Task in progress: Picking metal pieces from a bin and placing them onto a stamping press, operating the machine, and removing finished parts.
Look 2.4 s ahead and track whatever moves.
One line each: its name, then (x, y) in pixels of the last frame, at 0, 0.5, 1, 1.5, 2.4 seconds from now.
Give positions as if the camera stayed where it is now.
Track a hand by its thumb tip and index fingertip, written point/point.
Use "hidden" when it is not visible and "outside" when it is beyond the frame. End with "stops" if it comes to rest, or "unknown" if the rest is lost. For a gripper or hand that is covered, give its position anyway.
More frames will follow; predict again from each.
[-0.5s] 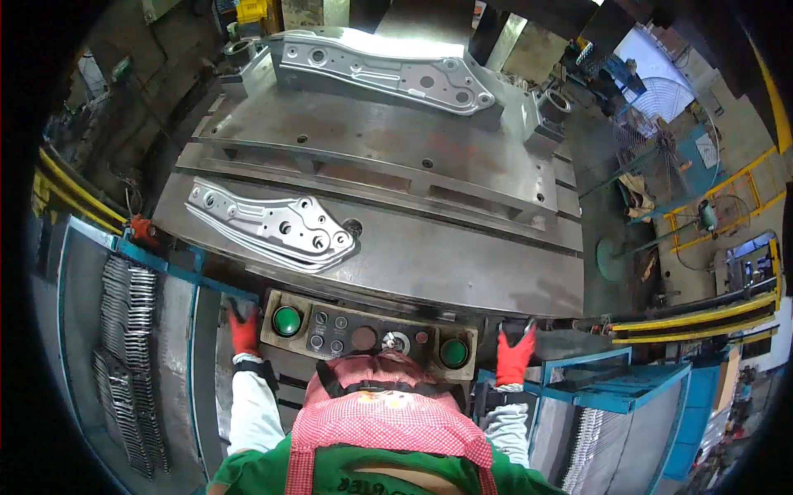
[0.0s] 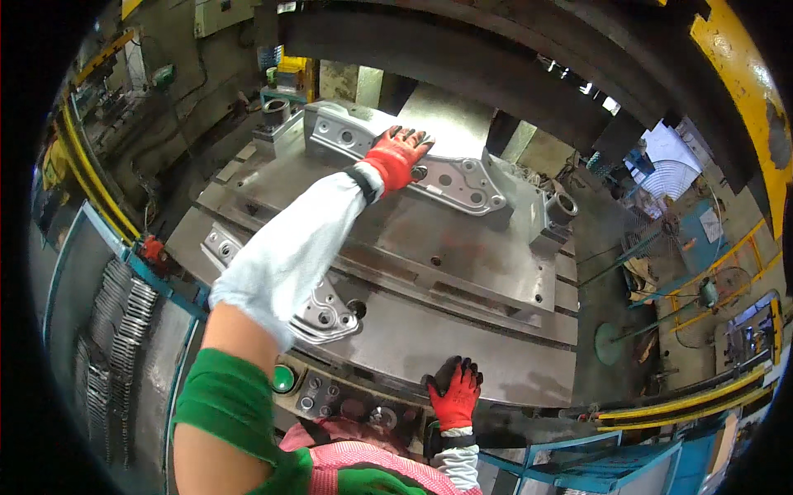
stamped metal bracket: (409, 167) (368, 217) (295, 280) (305, 282) (317, 349)
stack of stamped metal brackets: (295, 295) (295, 295) (295, 295) (279, 295) (286, 368)
left hand: (417, 174)/(431, 139) (343, 192)/(362, 178) (283, 276)/(299, 252) (310, 340)/(300, 322) (308, 415)/(270, 392)
right hand: (427, 385)/(460, 361) (432, 389)/(462, 362) (384, 328)/(406, 293) (330, 315)/(342, 298) (309, 379)/(304, 352)

